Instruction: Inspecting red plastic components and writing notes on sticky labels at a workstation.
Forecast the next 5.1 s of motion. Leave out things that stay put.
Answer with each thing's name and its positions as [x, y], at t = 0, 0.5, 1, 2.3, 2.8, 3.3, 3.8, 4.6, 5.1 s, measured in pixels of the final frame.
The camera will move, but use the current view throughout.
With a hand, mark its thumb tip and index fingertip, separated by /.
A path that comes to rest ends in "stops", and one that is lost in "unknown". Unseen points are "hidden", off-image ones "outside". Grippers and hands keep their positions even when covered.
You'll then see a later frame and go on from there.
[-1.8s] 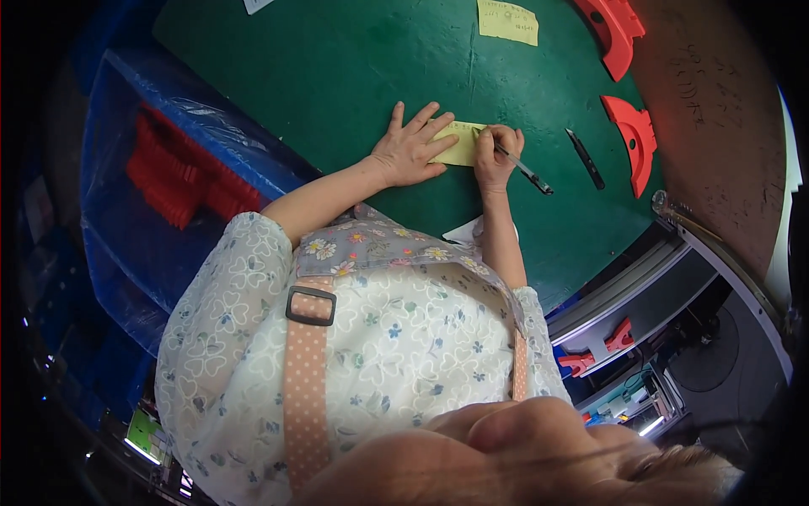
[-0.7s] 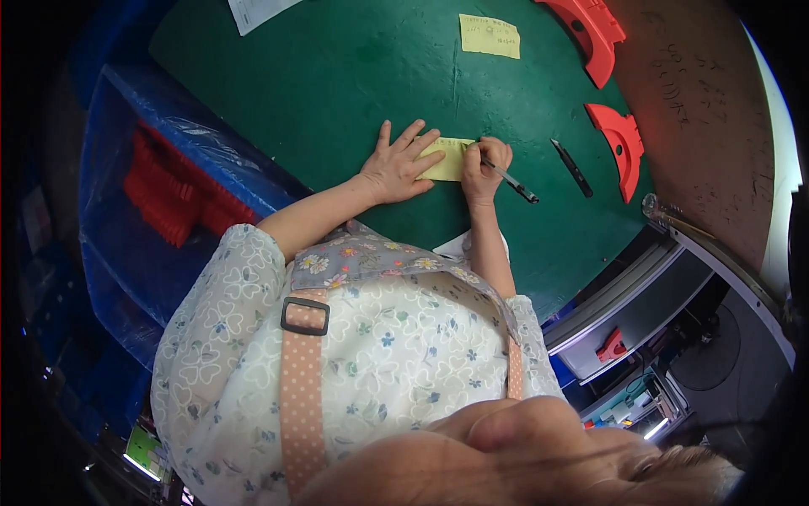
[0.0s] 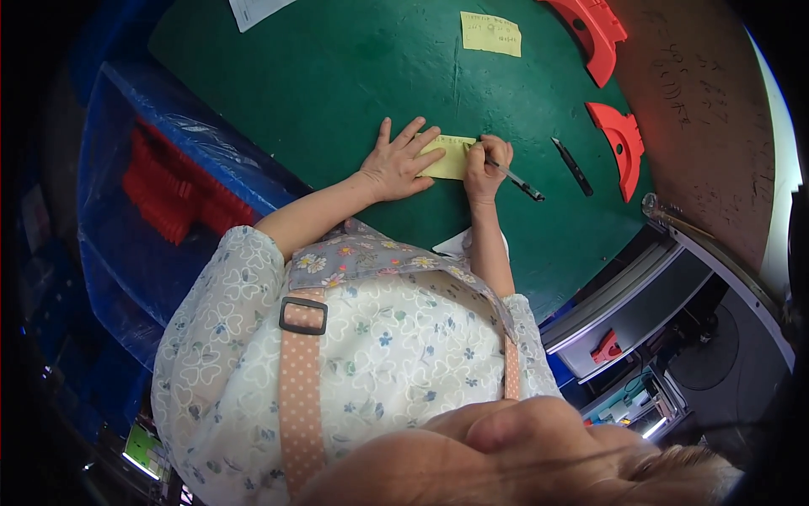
black and clear pen: [513, 177] [517, 174] [472, 209] [489, 188] [498, 191] [495, 190] [498, 192] stops
right hand: [475, 146]/[478, 147] [480, 144]/[482, 146] [461, 172]/[465, 162] [468, 152]/[474, 150] [470, 155]/[475, 158] [468, 155]/[473, 158] [471, 156]/[475, 158] stops

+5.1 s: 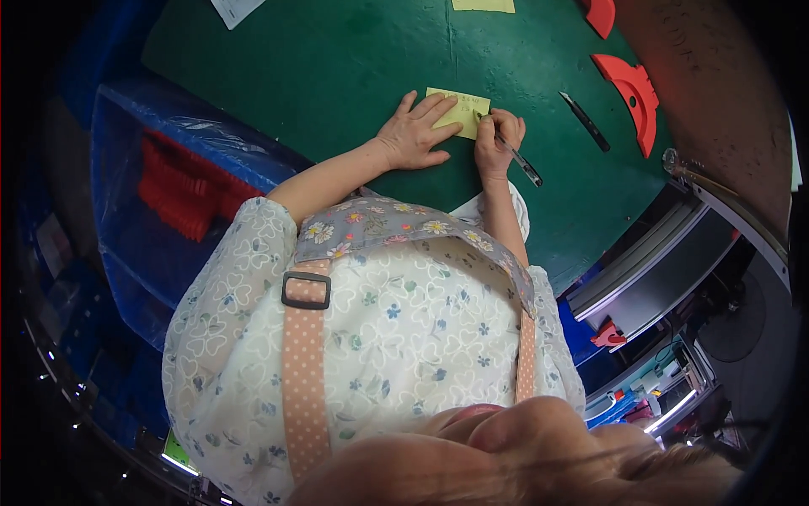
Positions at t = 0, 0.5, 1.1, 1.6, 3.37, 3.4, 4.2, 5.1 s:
black and clear pen: [514, 154] [518, 155] [498, 176] [461, 140] [463, 143] [464, 142] hidden [494, 117]
right hand: [485, 119]/[489, 119] [488, 120]/[491, 121] [485, 129]/[491, 123] [464, 115]/[474, 107] [465, 117]/[476, 106] [465, 117]/[476, 105] [475, 120]/[477, 122] [463, 106]/[473, 111]

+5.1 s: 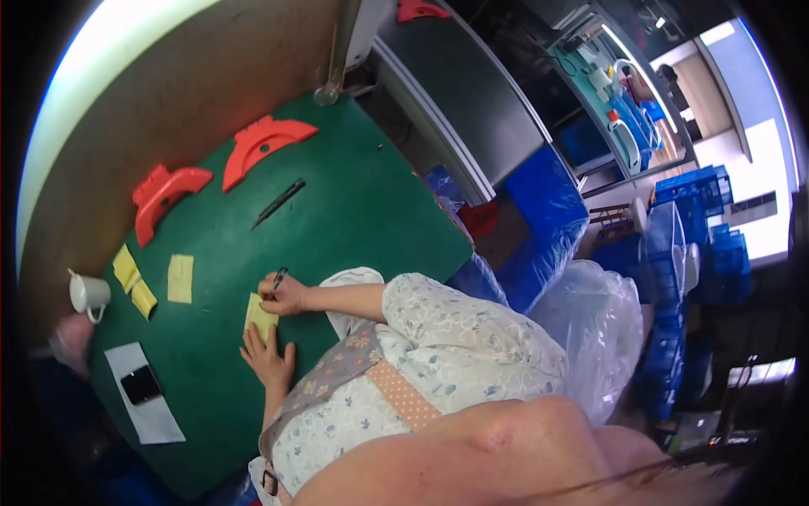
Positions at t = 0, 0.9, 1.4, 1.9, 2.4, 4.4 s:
black and clear pen: [274, 283] [268, 260] [296, 250] [300, 266] [297, 262] [291, 275]
right hand: [263, 308]/[267, 301] [253, 295]/[258, 290] [271, 277]/[277, 274] [276, 291]/[276, 290] [272, 286]/[274, 285] [272, 301]/[273, 298]

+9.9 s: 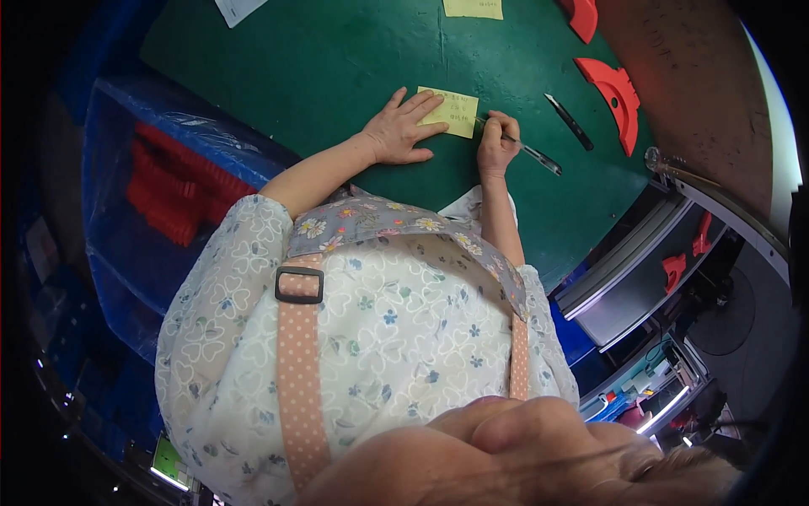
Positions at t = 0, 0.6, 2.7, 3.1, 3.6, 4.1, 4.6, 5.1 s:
black and clear pen: [523, 147] [487, 170] [483, 139] [483, 140] [500, 148] [488, 155] [474, 148] [477, 150]
left hand: [426, 153]/[443, 125] [411, 144]/[428, 115] [414, 147]/[430, 123] [414, 148]/[429, 122] unknown
right hand: [491, 119]/[490, 121] [472, 133]/[478, 123] [450, 112]/[457, 114] [452, 111]/[459, 114] [470, 115]/[472, 115] [460, 118]/[465, 118] [444, 120]/[450, 122] [445, 121]/[451, 122]

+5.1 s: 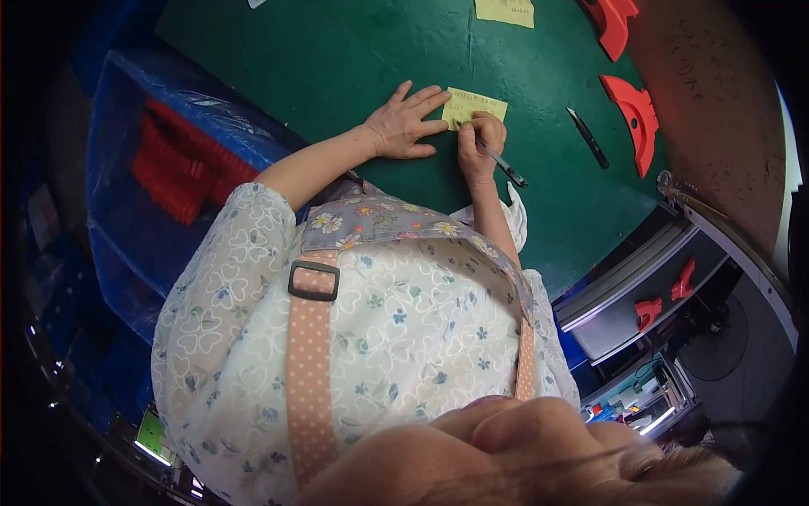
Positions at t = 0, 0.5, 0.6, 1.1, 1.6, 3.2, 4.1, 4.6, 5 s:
black and clear pen: [494, 157] [494, 157] [495, 157] [520, 137] [498, 134] [515, 63] [476, 88] [495, 126] hidden
yellow sticky label with handwriting: [474, 111] [474, 111] [474, 111] [474, 111] [473, 105] [524, 3] stops
curled blank yellow sticky label: hidden hidden hidden outside outside outside [426, 50] stops
right hand: [465, 124]/[470, 126] [467, 125]/[471, 128] [470, 125]/[473, 127] [517, 107]/[528, 95] [496, 102]/[501, 89] [506, 42]/[519, 26] [478, 77]/[488, 63] [571, 228]/[587, 223] [610, 306]/[614, 320]

